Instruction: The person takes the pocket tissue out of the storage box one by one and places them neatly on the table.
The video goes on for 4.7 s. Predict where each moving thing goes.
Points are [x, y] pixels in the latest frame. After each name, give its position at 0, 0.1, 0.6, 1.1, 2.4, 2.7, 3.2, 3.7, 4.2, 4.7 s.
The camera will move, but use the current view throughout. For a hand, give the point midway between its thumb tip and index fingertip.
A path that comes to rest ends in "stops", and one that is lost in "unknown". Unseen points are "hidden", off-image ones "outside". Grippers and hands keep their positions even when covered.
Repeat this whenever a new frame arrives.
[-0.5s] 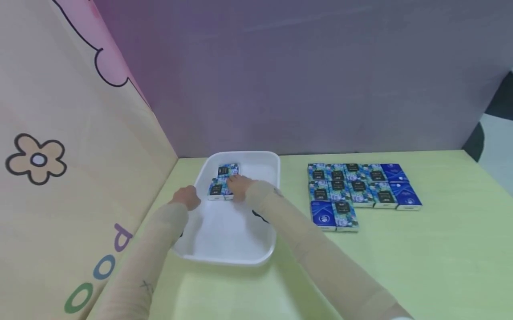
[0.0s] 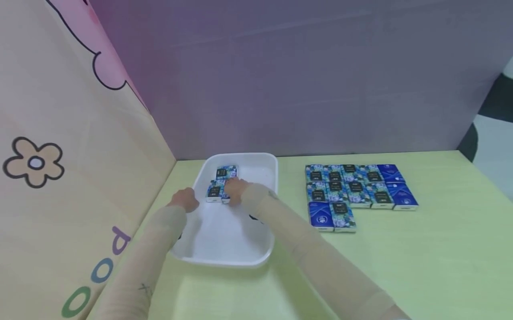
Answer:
blue floral pocket tissue pack: [228, 191] [228, 191] [227, 193] [228, 188] [263, 179] [281, 178] [315, 186] [344, 192] [367, 208] [375, 226]
right hand: [229, 196] [229, 198] [229, 202] [230, 194] [261, 178] [278, 177] [310, 187] [340, 196] [363, 210] [371, 226]

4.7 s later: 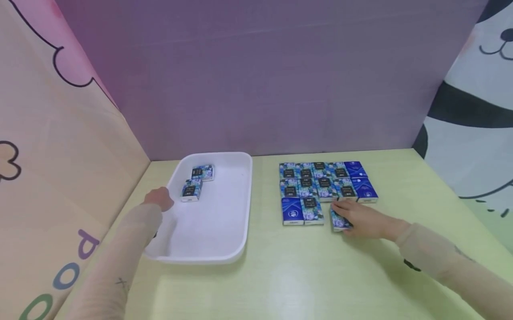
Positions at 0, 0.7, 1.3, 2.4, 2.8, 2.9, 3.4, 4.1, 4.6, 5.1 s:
blue floral pocket tissue pack: [341, 218] [334, 215] [332, 212] stops
right hand: [338, 218] [332, 218] [328, 215] [328, 215] [328, 216] [327, 216] [287, 202] [203, 185] [182, 189] [196, 199]

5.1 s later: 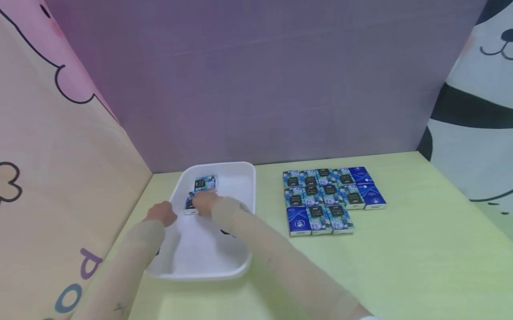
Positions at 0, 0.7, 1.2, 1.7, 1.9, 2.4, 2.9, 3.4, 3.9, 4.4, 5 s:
blue floral pocket tissue pack: [193, 204] [193, 203] [193, 205] [193, 207] [193, 207] [199, 211] [199, 202] [197, 197] [214, 195] [248, 197] [292, 195]
right hand: [200, 211] [190, 203] [192, 206] [192, 207] [192, 207] [197, 212] [199, 209] [197, 197] [213, 195] [246, 198] [288, 195]

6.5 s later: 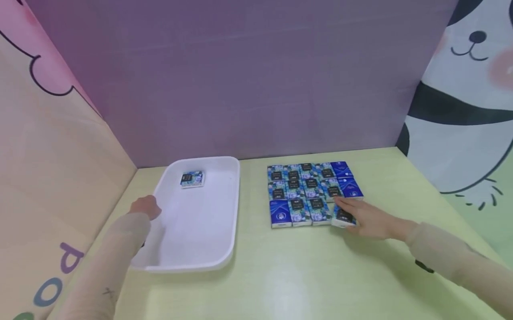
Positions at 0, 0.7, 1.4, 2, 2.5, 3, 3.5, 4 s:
right hand: [340, 213] [344, 219] [338, 213] [337, 213] [335, 214] [304, 203] [248, 197] unknown

